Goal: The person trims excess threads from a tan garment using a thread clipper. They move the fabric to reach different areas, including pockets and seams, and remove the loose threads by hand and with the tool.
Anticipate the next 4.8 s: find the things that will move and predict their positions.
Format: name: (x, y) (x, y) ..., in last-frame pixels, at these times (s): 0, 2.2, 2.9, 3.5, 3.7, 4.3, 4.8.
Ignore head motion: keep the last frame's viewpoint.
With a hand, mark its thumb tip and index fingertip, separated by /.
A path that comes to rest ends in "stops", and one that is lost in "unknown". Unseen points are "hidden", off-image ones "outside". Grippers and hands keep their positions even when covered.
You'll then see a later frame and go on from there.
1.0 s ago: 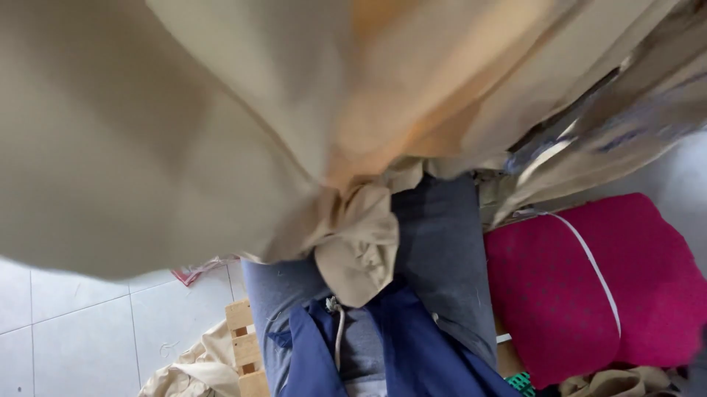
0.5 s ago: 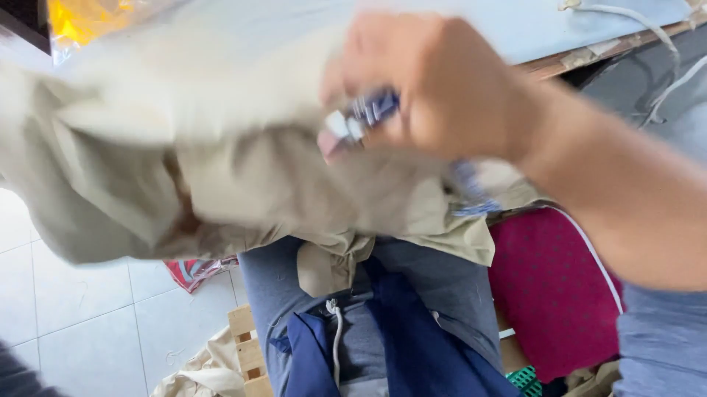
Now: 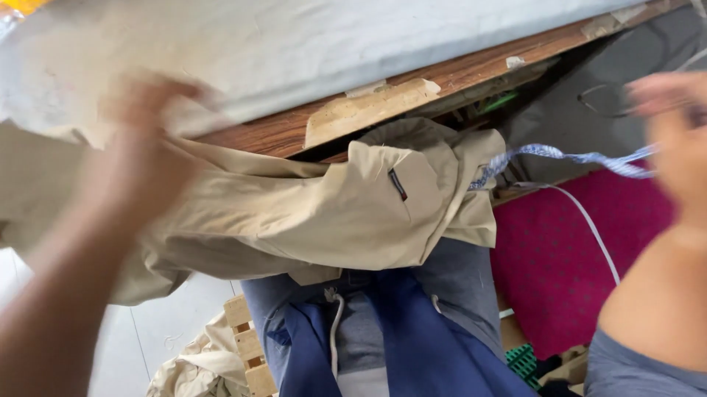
tan shirt: (298, 210) (329, 154) (332, 142) (343, 143) (346, 142) (338, 131) (329, 124)
thread clipper with blue patterned lanyard: (694, 116) hidden outside outside outside outside outside
left hand: (236, 146)/(222, 106) (126, 54)/(111, 37) (276, 60)/(262, 32) (302, 2)/(303, 4) outside (299, 32)/outside (315, 81)/(328, 82)

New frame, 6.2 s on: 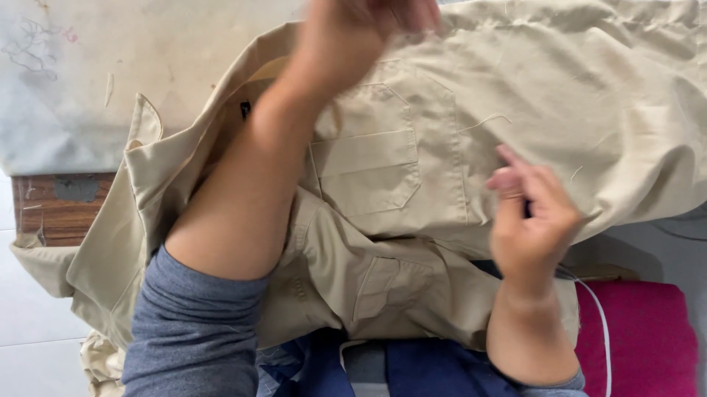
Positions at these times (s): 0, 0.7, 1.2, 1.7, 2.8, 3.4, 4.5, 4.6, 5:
tan shirt: (381, 182) (383, 164) (371, 152) (369, 153) (376, 164) (375, 187) (355, 184) stops
thread clipper with blue patterned lanyard: (526, 206) (501, 153) (412, 186) (395, 191) (432, 163) (432, 158) (436, 153) (430, 148) (370, 106)
left hand: (388, 63)/(442, 64) (379, 225)/(370, 208) (365, 190)/(359, 197) (357, 187)/(351, 198) (101, 138)/outside (232, 317)/(261, 300) (207, 105)/(203, 70) (263, 123)/(239, 83) (223, 90)/(238, 90)
right hand: (502, 170)/(487, 176) (494, 150)/(506, 128) (403, 198)/(405, 173) (389, 198)/(386, 187) (432, 166)/(426, 147) (430, 162)/(425, 142) (433, 157)/(429, 137) (427, 154)/(424, 134) (361, 110)/(353, 89)

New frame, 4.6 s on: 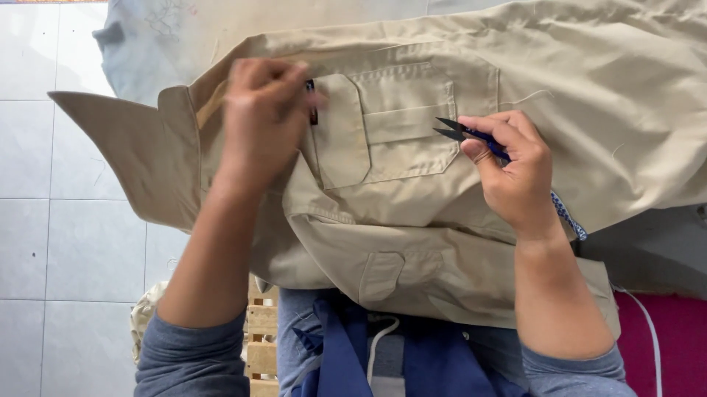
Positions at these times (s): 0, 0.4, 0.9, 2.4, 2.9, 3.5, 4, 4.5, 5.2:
tan shirt: (398, 165) (398, 169) (404, 171) (398, 175) (404, 177) (413, 178) (422, 189) (419, 188) (411, 189)
thread clipper with blue patterned lanyard: (468, 133) (416, 89) (366, 44) (342, 70) outside (671, 64) (625, 101) (560, 147) (546, 44)
left hand: (320, 103)/(304, 69) (289, 75)/(302, 75) (322, 72)/(316, 63) (282, 60)/(254, 31) (185, 25)/outside (341, 70)/(382, 37) (494, 110)/(502, 117) (359, 8)/outside (434, 80)/(449, 35)
right hand: (466, 139)/(464, 120) (407, 93)/(402, 73) (364, 50)/(356, 36) (332, 71)/(324, 59) outside (679, 66)/(658, 76) (621, 97)/(615, 87) (556, 149)/(567, 130) (512, 54)/(537, 32)

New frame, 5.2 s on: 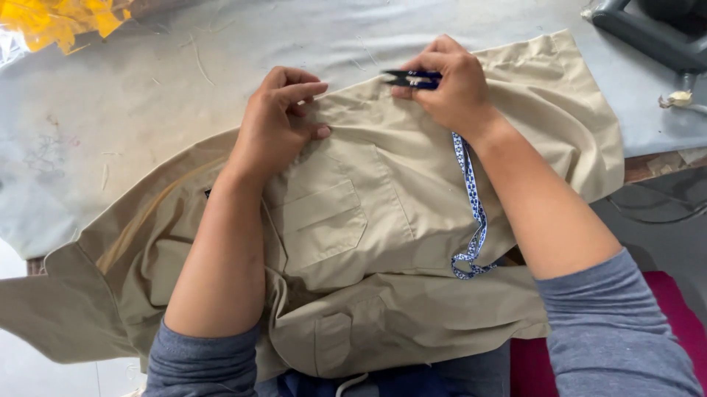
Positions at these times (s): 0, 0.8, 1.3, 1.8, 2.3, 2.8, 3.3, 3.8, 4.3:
tan shirt: (337, 226) (335, 229) (336, 236) (336, 234) (327, 233) (340, 232) (336, 231) (324, 257) (328, 247)
thread clipper with blue patterned lanyard: (413, 79) (592, 23) (571, 64) (585, 55) (397, 128) (435, 49) (435, 42) (323, 102) (268, 166)
left hand: (329, 128)/(328, 90) (317, 119)/(317, 114) (312, 124)/(313, 118) (314, 125)/(314, 117) (310, 117)/(309, 97) (296, 96)/(278, 82) (177, 217)/(155, 183) (198, 208)/(202, 196) (216, 175)/(225, 182)
right hand: (390, 92)/(403, 72) (588, 22)/(590, 25) (566, 69)/(576, 51) (581, 60)/(587, 46) (399, 134)/(392, 107) (431, 57)/(433, 43) (434, 49)/(437, 40) (321, 106)/(311, 88) (276, 168)/(257, 154)

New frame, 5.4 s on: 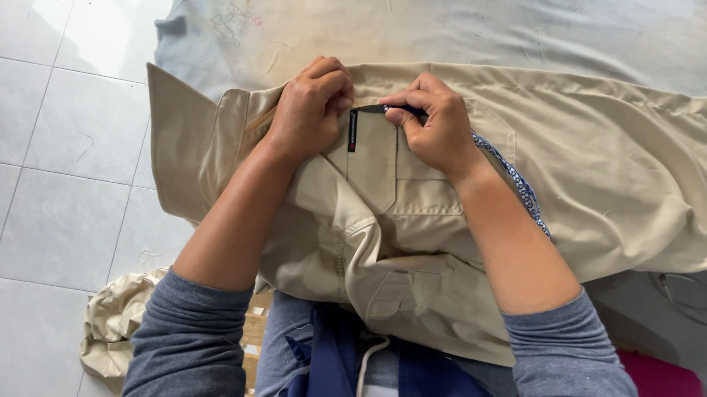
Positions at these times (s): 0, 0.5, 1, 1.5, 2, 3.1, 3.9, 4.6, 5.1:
tan shirt: (420, 210) (421, 209) (424, 209) (425, 204) (425, 204) (409, 198) (438, 207) (425, 204) (433, 200)
thread clipper with blue patterned lanyard: (389, 109) (388, 108) (397, 103) (432, 60) (474, 83) (489, 334) (608, 307) (559, 316) (561, 313)
left hand: (332, 98)/(342, 105) (332, 99)/(342, 104) (336, 86)/(341, 93) (261, 54)/outside (190, 203)/(107, 203) (313, 243)/(310, 221) (311, 239)/(291, 221) (528, 285)/(544, 275) (525, 279)/(523, 281)
right hand: (390, 111)/(381, 100) (389, 112)/(381, 102) (393, 104)/(389, 89) (431, 64)/(433, 49) (465, 90)/(468, 74) (484, 342)/(472, 321) (563, 288)/(571, 283) (535, 290)/(542, 290) (554, 308)/(563, 300)

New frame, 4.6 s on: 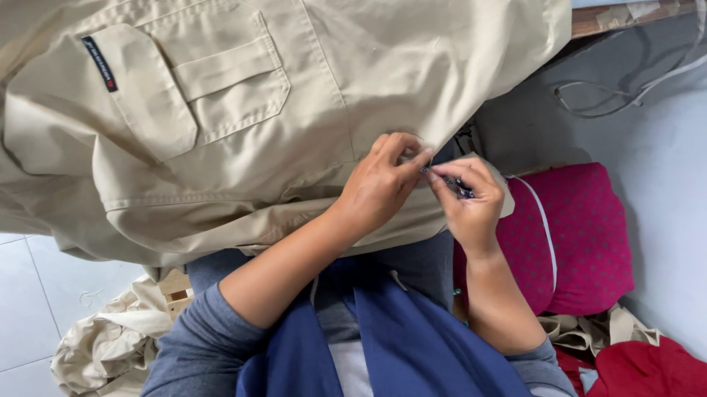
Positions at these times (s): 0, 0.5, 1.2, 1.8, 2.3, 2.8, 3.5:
thread clipper with blue patterned lanyard: (455, 185) (458, 182) (451, 169) (417, 186) (408, 180) (416, 178) (451, 181)
left hand: (417, 169)/(425, 153) (413, 165)/(411, 168) (396, 171)/(405, 188) (387, 189)/(394, 203) (384, 191)/(393, 206) (385, 192)/(390, 211) (400, 187)/(400, 177)
right hand: (428, 171)/(432, 168) (449, 180)/(457, 168) (443, 177)/(451, 164) (427, 182)/(411, 198) (419, 179)/(407, 200) (423, 177)/(412, 198) (420, 165)/(425, 168)

